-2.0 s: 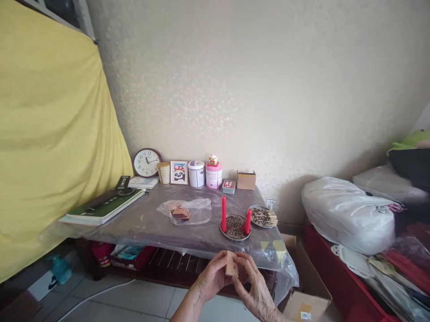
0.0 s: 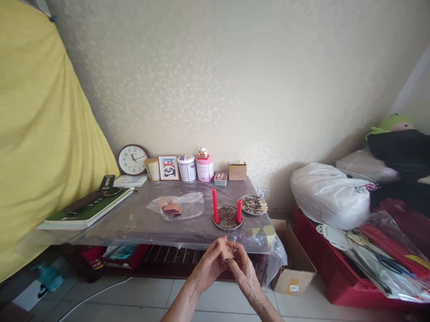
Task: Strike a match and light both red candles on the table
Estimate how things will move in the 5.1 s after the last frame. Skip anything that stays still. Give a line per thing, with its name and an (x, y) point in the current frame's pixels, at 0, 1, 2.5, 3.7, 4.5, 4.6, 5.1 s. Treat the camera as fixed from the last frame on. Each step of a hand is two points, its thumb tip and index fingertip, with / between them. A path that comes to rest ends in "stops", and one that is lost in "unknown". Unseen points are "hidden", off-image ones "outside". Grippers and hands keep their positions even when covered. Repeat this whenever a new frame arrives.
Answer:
small brown matchbox: (225, 250) (224, 250) (225, 269) (226, 265) (225, 256) (224, 254) (225, 251)
left hand: (220, 246)/(226, 237) (219, 246)/(225, 235) (225, 257)/(233, 263) (224, 255)/(234, 251) (221, 248)/(228, 239) (220, 247)/(227, 237) (221, 246)/(225, 234)
right hand: (229, 257)/(228, 245) (229, 261)/(227, 249) (236, 259)/(231, 262) (237, 255)/(238, 254) (249, 241)/(251, 242) (245, 244)/(245, 242) (227, 265)/(230, 238)

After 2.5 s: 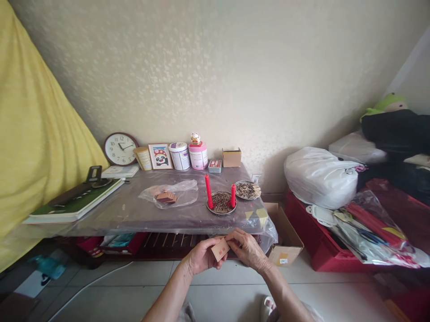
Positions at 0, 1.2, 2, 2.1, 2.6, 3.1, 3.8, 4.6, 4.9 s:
small brown matchbox: (220, 250) (220, 246) (219, 238) (218, 237) (219, 234) (223, 231) stops
left hand: (219, 239)/(227, 244) (218, 237)/(228, 233) (215, 232)/(222, 223) (214, 230)/(221, 221) (215, 229)/(219, 218) (211, 226)/(218, 217) (219, 236)/(221, 219) (221, 241)/(223, 220) (222, 240)/(223, 221)
right hand: (230, 240)/(225, 243) (231, 236)/(232, 236) (242, 223)/(244, 225) (238, 226)/(239, 224) (221, 246)/(224, 222) (224, 241)/(227, 221) (224, 243)/(226, 222) (227, 239)/(228, 221) (228, 238)/(228, 221)

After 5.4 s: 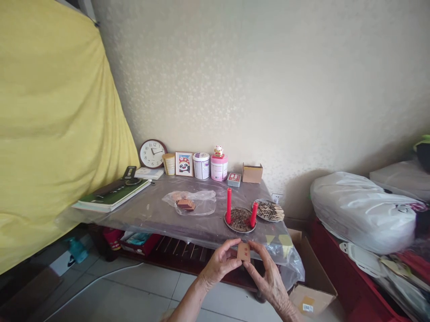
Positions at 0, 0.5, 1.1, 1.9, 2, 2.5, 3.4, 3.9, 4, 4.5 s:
right hand: (248, 261)/(248, 243) (247, 261)/(249, 245) (247, 264)/(248, 246) (247, 263)/(248, 245) (247, 263)/(248, 245) (247, 263)/(249, 246) (258, 252)/(256, 242) (262, 250)/(259, 244) (259, 251)/(256, 246) (256, 253)/(253, 247)

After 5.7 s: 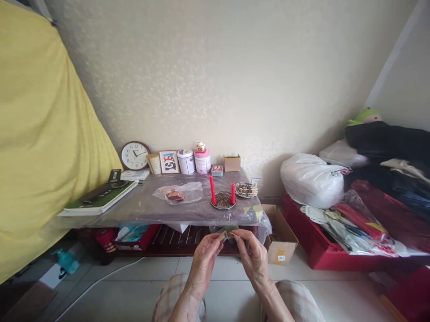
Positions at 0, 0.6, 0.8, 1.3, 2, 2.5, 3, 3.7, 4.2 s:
small brown matchbox: (222, 235) (223, 233) (226, 234) (219, 233) (204, 237) (204, 240) (206, 236) stops
wooden matchstick: (230, 233) (241, 234) (239, 229) (241, 222) (247, 216) (242, 211) (236, 206) (223, 190) (219, 184)
left hand: (217, 239)/(220, 236) (218, 237)/(221, 234) (219, 237)/(223, 234) (214, 236)/(216, 234) (200, 239)/(202, 237) (200, 241)/(201, 241) (202, 236)/(203, 235) stops
right hand: (238, 239)/(233, 236) (244, 241)/(241, 236) (242, 232)/(239, 231) (249, 225)/(246, 223) (252, 219)/(252, 218) (249, 213)/(250, 213) (243, 209)/(245, 209) (229, 193)/(230, 194) (224, 187)/(225, 189)

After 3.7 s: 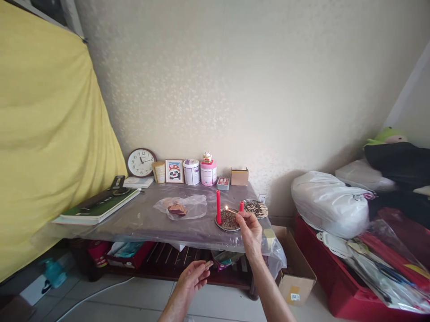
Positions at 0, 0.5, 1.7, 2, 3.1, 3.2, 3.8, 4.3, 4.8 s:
wooden matchstick: (232, 211) (226, 203) (223, 190) (223, 191) (222, 191) (222, 191) (222, 190) (222, 190) (226, 187)
right hand: (238, 215)/(239, 216) (232, 208)/(233, 209) (228, 193)/(228, 195) (228, 194)/(228, 195) (227, 193)/(226, 194) (227, 193)/(226, 194) (227, 193)/(226, 194) (227, 192)/(227, 193) (231, 191)/(231, 193)

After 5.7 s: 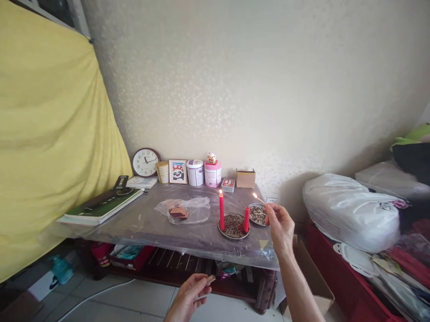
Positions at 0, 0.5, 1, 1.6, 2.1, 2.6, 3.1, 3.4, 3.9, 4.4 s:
wooden matchstick: (260, 200) (264, 202) (262, 203) (262, 203) (257, 205) (253, 206) stops
right hand: (268, 205)/(267, 207) (271, 207)/(270, 209) (268, 208)/(268, 210) (267, 208)/(267, 211) (263, 209)/(262, 212) (260, 209)/(258, 210) stops

